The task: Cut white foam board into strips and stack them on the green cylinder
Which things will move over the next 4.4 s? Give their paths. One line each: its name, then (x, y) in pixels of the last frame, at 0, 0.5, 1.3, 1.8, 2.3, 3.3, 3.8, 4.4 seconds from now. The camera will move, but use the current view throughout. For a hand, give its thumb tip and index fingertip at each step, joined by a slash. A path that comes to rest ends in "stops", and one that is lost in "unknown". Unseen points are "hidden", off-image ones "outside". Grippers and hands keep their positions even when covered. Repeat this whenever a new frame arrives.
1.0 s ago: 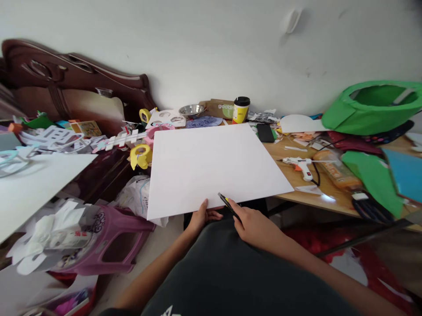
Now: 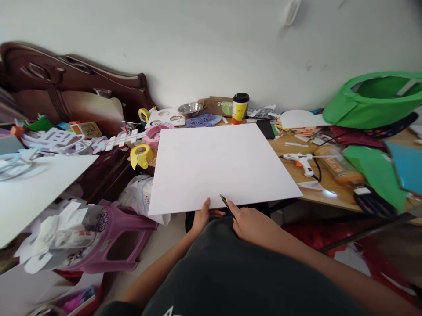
yellow and black utility knife: (228, 205) (228, 205) (235, 214) (235, 209) (233, 206) (227, 204) (228, 207) (232, 216)
left hand: (210, 197)/(216, 201) (211, 197)/(214, 215) (210, 196)/(213, 213) (214, 195)/(219, 206) (214, 197)/(220, 207) (213, 198)/(218, 208) (213, 199)/(217, 210) (211, 196)/(215, 204)
right hand: (238, 222)/(229, 202) (235, 218)/(227, 200) (241, 225)/(233, 212) (239, 220)/(234, 202) (238, 217)/(233, 199) (234, 215)/(228, 198) (233, 216)/(228, 204) (237, 225)/(230, 218)

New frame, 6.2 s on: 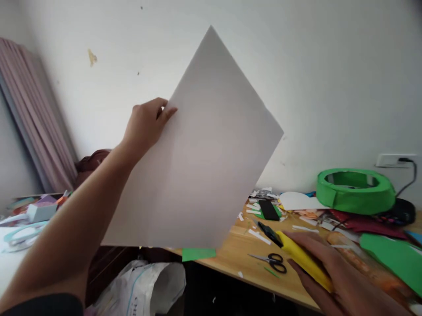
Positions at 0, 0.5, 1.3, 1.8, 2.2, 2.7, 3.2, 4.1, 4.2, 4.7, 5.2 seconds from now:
large white foam board: (198, 158) (205, 182) (211, 208) (204, 213) (204, 214) (205, 212) (204, 211) (203, 209) (203, 208) (203, 208) (197, 211)
yellow and black utility knife: (295, 253) (258, 170) (253, 193) (236, 189) (234, 187) (232, 185) (234, 184) (233, 177) (232, 177) (238, 172) (232, 168)
left hand: (165, 103)/(166, 116) (242, 101)/(226, 106) (242, 148)/(235, 149) (234, 154)/(232, 155) (233, 155)/(232, 155) (233, 154)/(226, 160) (233, 154)/(226, 160) (233, 155)/(225, 161) (233, 155)/(225, 162) (227, 155)/(228, 157) (216, 147)/(213, 157)
right hand: (298, 269)/(284, 229) (263, 189)/(259, 161) (252, 201)/(251, 191) (237, 197)/(234, 181) (233, 194)/(232, 179) (234, 193)/(232, 178) (235, 192)/(232, 177) (235, 182)/(231, 172) (234, 182)/(230, 172) (240, 177)/(235, 165) (235, 175)/(230, 162)

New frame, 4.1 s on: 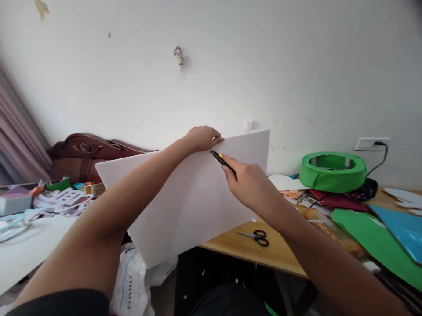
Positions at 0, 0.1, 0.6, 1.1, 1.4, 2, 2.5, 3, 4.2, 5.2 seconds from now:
yellow and black utility knife: (224, 163) (222, 163) (229, 157) (222, 153) (222, 154) (222, 153) (219, 151) (217, 156) (221, 162) (222, 162)
left hand: (223, 139)/(215, 146) (223, 139)/(215, 147) (217, 139)/(218, 141) (205, 130)/(202, 141) (207, 141)/(201, 150) (206, 145)/(200, 153) (205, 145)/(198, 153) (205, 145)/(214, 139) (220, 146)/(208, 150) (217, 147)/(207, 149)
right hand: (225, 168)/(221, 157) (225, 169)/(220, 157) (231, 163)/(225, 150) (225, 161)/(220, 146) (226, 161)/(221, 147) (224, 159)/(220, 147) (221, 158)/(219, 146) (220, 164)/(218, 153) (224, 167)/(219, 158) (225, 169)/(221, 162)

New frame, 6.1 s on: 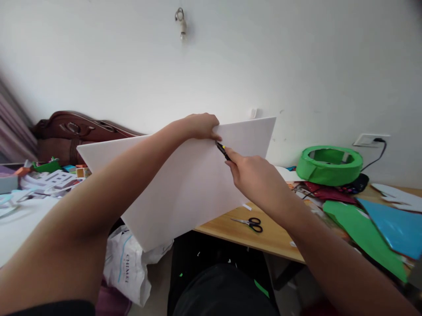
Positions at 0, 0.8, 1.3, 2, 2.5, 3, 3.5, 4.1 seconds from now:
large white foam board: (186, 178) (188, 176) (186, 175) (187, 175) (188, 173) stops
yellow and black utility knife: (225, 154) (225, 156) (224, 161) (224, 174) (224, 186) (225, 194) (226, 201) (228, 228)
right hand: (231, 163)/(226, 149) (232, 169)/(229, 153) (230, 176)/(229, 160) (230, 190)/(228, 173) (228, 199)/(226, 184) (230, 212)/(226, 196) (231, 221)/(226, 203) (234, 241)/(226, 226)

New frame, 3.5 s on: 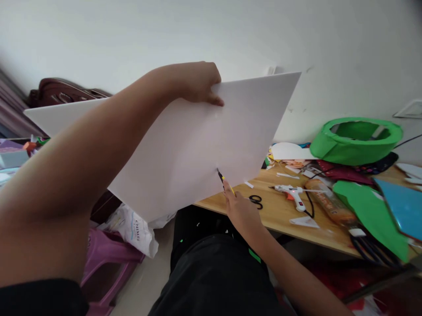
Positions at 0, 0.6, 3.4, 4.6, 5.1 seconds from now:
large white foam board: (183, 146) (181, 147) (34, 113) (218, 219) (219, 219)
yellow and black utility knife: (224, 181) (225, 206) (194, 145) (298, 223) (296, 222)
left hand: (227, 108)/(212, 103) (220, 104)/(202, 99) (71, 207)/(55, 198) (160, 204)/(163, 206) (156, 201)/(164, 205)
right hand: (228, 201)/(224, 183) (231, 218)/(223, 203) (190, 138)/(191, 141) (284, 226)/(289, 221) (282, 230)/(287, 221)

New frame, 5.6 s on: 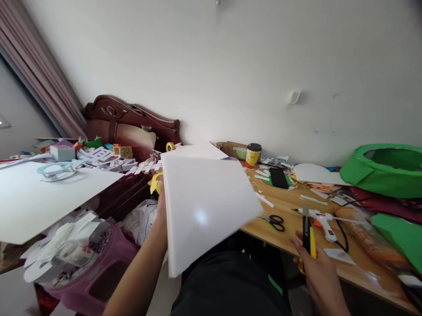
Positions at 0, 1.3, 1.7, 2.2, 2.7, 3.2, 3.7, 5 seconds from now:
large white foam board: (203, 206) (245, 181) (245, 181) (242, 181) (249, 182) (244, 184) (246, 178) (260, 179)
yellow and black utility knife: (308, 239) (305, 238) (307, 239) (305, 238) (306, 245) (286, 255) (288, 228) (277, 242)
left hand: (167, 176)/(184, 177) (247, 220)/(245, 214) (248, 219)/(246, 216) (247, 222)/(247, 214) (245, 223)/(248, 212) (238, 217)/(236, 205) (241, 217)/(239, 205) (255, 208)/(266, 194)
right hand: (293, 239)/(296, 235) (311, 252)/(301, 223) (315, 252)/(303, 222) (315, 254)/(303, 222) (312, 258)/(296, 227) (290, 260)/(274, 237) (293, 242)/(281, 215) (280, 245)/(270, 226)

